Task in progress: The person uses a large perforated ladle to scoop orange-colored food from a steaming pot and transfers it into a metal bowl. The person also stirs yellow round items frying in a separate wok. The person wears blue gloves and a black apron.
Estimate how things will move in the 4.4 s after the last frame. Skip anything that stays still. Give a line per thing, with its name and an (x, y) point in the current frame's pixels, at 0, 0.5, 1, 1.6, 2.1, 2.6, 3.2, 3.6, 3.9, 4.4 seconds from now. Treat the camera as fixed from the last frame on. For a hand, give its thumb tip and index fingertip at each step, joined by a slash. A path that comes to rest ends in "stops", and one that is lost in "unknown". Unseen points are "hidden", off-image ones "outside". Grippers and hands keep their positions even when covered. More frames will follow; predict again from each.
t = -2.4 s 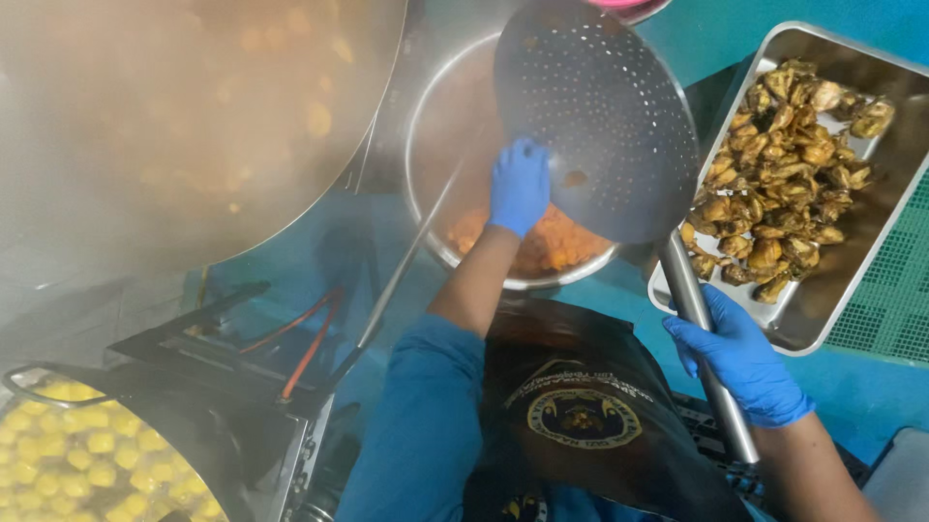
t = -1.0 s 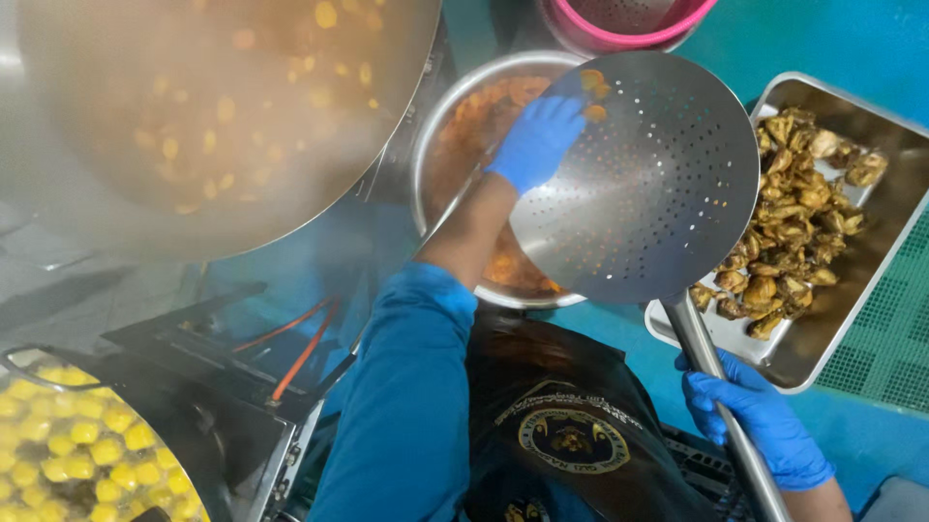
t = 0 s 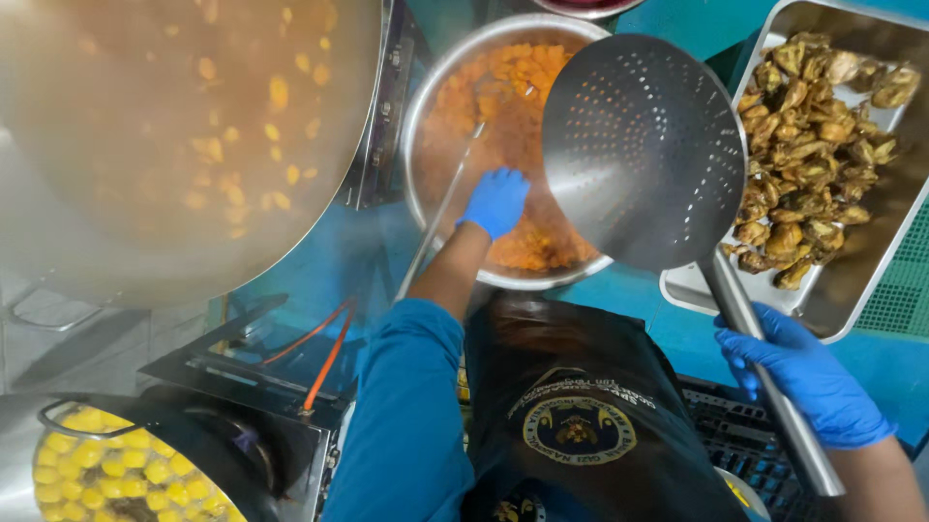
large perforated metal ladle: (650, 171) (630, 20) outside outside (126, 107) (102, 165) (86, 213) (178, 170) (223, 131) outside
left hand: (516, 197)/(519, 194) (449, 245)/(442, 233) (414, 271)/(420, 276) (416, 308)/(421, 303) (399, 320)/(397, 295) (374, 322)/(379, 291) (297, 282)/(323, 241) (329, 239)/(355, 212) (354, 231)/(390, 221) (42, 115)/(104, 86)
right hand: (723, 337)/(714, 330) (692, 236)/(699, 215) outside (328, 35)/(330, 30) (277, 150)/(284, 141) (252, 195)/(257, 189) (259, 240)/(268, 238) (333, 266)/(335, 265) (385, 235)/(375, 261) (554, 230)/(560, 237)

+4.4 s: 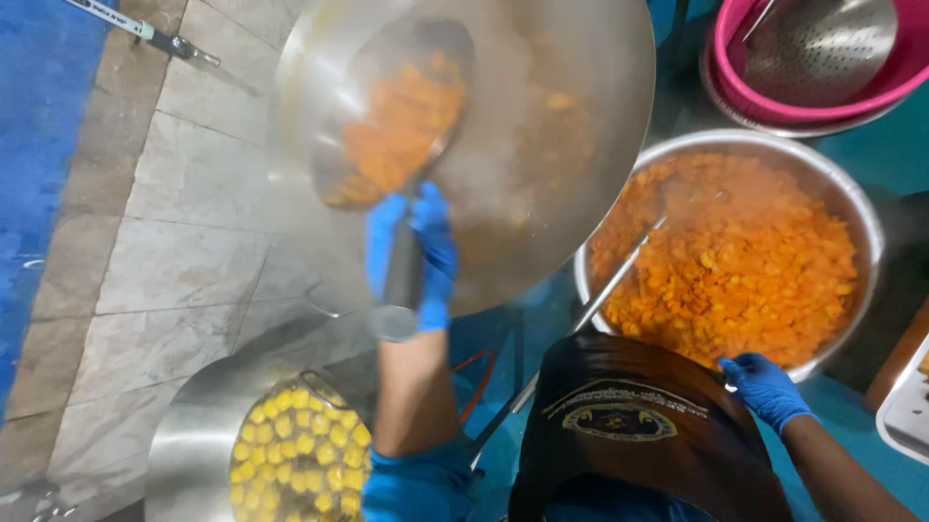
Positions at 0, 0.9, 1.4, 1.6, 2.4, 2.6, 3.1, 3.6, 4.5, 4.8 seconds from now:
large perforated metal ladle: (398, 130) (399, 208) (368, 181) (445, 187) (731, 214) (681, 272) (704, 259) (717, 257) (708, 223) (746, 224)
left hand: (393, 194)/(423, 183) (432, 282)/(445, 272) (440, 279)/(450, 261) (499, 300)/(507, 286) (702, 344)/(711, 336) (628, 342)/(632, 342) (638, 293)/(631, 281) (718, 204)/(705, 190) (780, 205)/(774, 196) (733, 283)/(730, 278)
right hand: (713, 357)/(720, 367) (751, 362)/(754, 375) (750, 342)/(754, 351) (719, 334)/(721, 343) (787, 376)/(779, 364) (750, 391)/(755, 370) (804, 377)/(801, 384) (837, 416)/(813, 417) (802, 378)/(788, 375) (836, 373)/(823, 371)

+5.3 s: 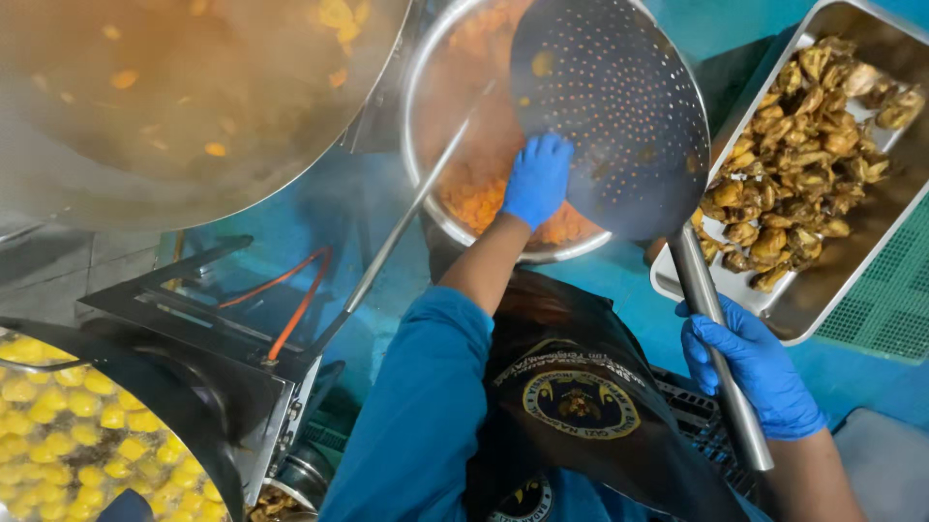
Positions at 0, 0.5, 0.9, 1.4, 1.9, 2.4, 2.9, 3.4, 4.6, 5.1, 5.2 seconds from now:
large perforated metal ladle: (618, 138) (631, 132) (610, 137) (644, 123) (624, 131) (677, 123) (655, 126) (594, 144) outside outside outside
left hand: (563, 165)/(567, 152) (574, 65)/(552, 19) (644, 40)/(618, 25) (633, 192)/(633, 185) (646, 118)/(622, 95) (579, 185)/(577, 172) (596, 222)/(597, 213) (491, 200)/(494, 185) (389, 244)/(394, 235) (378, 239)/(383, 228) (376, 236)/(381, 227)
right hand: (697, 320)/(678, 315) (709, 330)/(670, 324) (685, 324)/(656, 318) (703, 312)/(668, 304) (688, 323)/(664, 315) (721, 303)/(698, 295) (710, 310)/(688, 300) (641, 297)/(647, 285) outside outside outside/(187, 2)

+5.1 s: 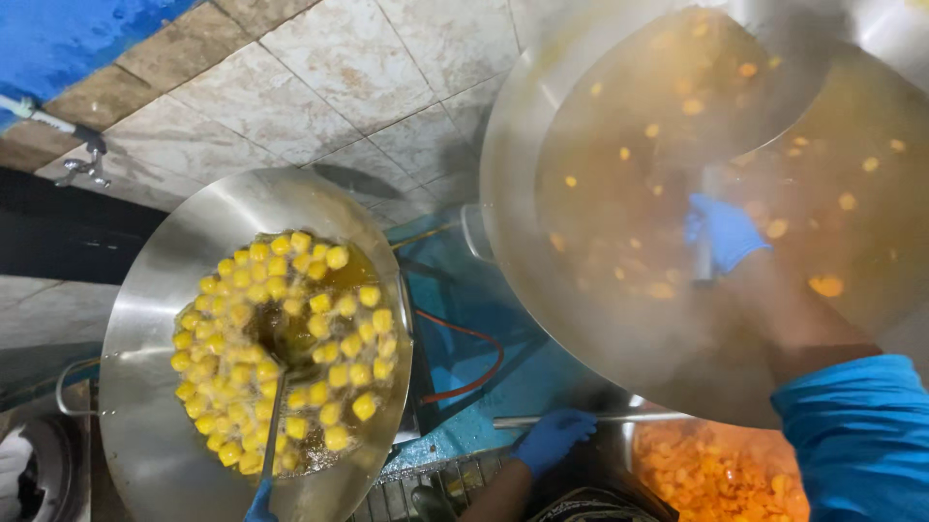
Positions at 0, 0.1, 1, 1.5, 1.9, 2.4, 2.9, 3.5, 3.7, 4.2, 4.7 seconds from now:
large perforated metal ladle: (733, 101) (672, 113) (612, 219) (648, 291) (634, 245) (662, 144) (660, 113) (716, 118) (741, 198) outside (864, 303)
left hand: (586, 429)/(593, 424) (588, 426)/(594, 422) (609, 421)/(617, 418) (638, 445)/(644, 444) (631, 433)/(637, 433) (623, 422)/(627, 427) (623, 418)/(627, 418) (653, 455)/(654, 461) (658, 459)/(663, 463) (659, 473)/(662, 476) (654, 493)/(658, 487)
right hand: (696, 199)/(692, 211) (652, 208)/(654, 216) (657, 327)/(657, 341) (694, 407)/(678, 419) (649, 311)/(634, 322) (639, 225)/(638, 242) (641, 222)/(649, 224) (716, 280)/(714, 281) (761, 380)/(750, 374) outside outside

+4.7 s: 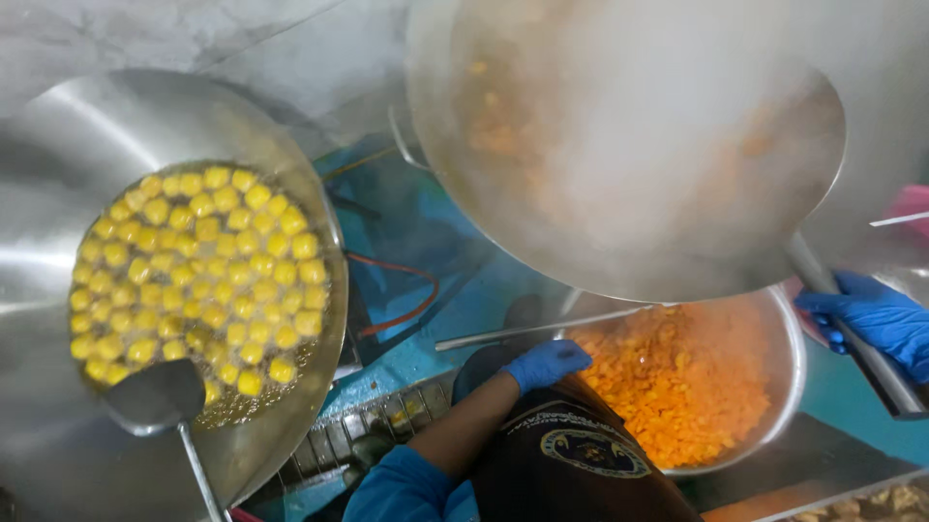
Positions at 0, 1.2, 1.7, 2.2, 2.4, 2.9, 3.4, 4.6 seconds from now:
large perforated metal ladle: (740, 174) (526, 86) (562, 63) (647, 157) (693, 175) outside (672, 95) (665, 86)
left hand: (586, 366)/(587, 363) (526, 380)/(532, 373) (539, 336)/(563, 327) (662, 277)/(671, 295) (679, 282)/(681, 296) (859, 21)/(868, 34) (644, 206)/(626, 215) (629, 216)/(635, 209)
right hand: (805, 300)/(810, 311) (565, 210)/(565, 215) (580, 197)/(589, 206) (637, 295)/(635, 297) (675, 322)/(651, 317) (652, 413)/(647, 416) (660, 424)/(663, 434) (650, 412)/(646, 418)

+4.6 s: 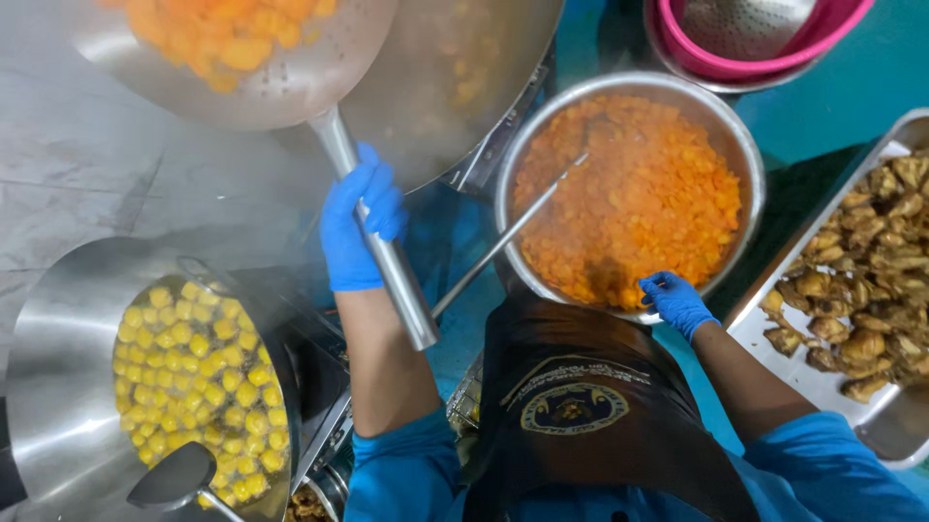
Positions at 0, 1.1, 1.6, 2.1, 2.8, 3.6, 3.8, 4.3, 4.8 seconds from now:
large perforated metal ladle: (261, 51) (712, 122) (710, 165) (697, 177) (631, 171) (648, 156) (640, 151) (648, 152) (650, 156)
long steel-handled spatula: (508, 235) (508, 235) (509, 221) (510, 220) (483, 241) (486, 276) (488, 275) (503, 274) (518, 251)
left hand: (364, 174)/(366, 163) (632, 276)/(633, 264) (498, 264)/(484, 259) (492, 258)/(486, 253) (476, 275)/(464, 269) (458, 321)/(444, 302) (464, 317)/(443, 301) (478, 320)/(460, 306) (497, 293)/(482, 279)
right hand: (637, 281)/(642, 287) (702, 283)/(692, 281) (696, 295)/(714, 292) (691, 296)/(703, 296) (645, 299)/(648, 302) (654, 270)/(661, 274) (656, 280)/(661, 285) (659, 289)/(662, 294) (662, 300)/(666, 302)

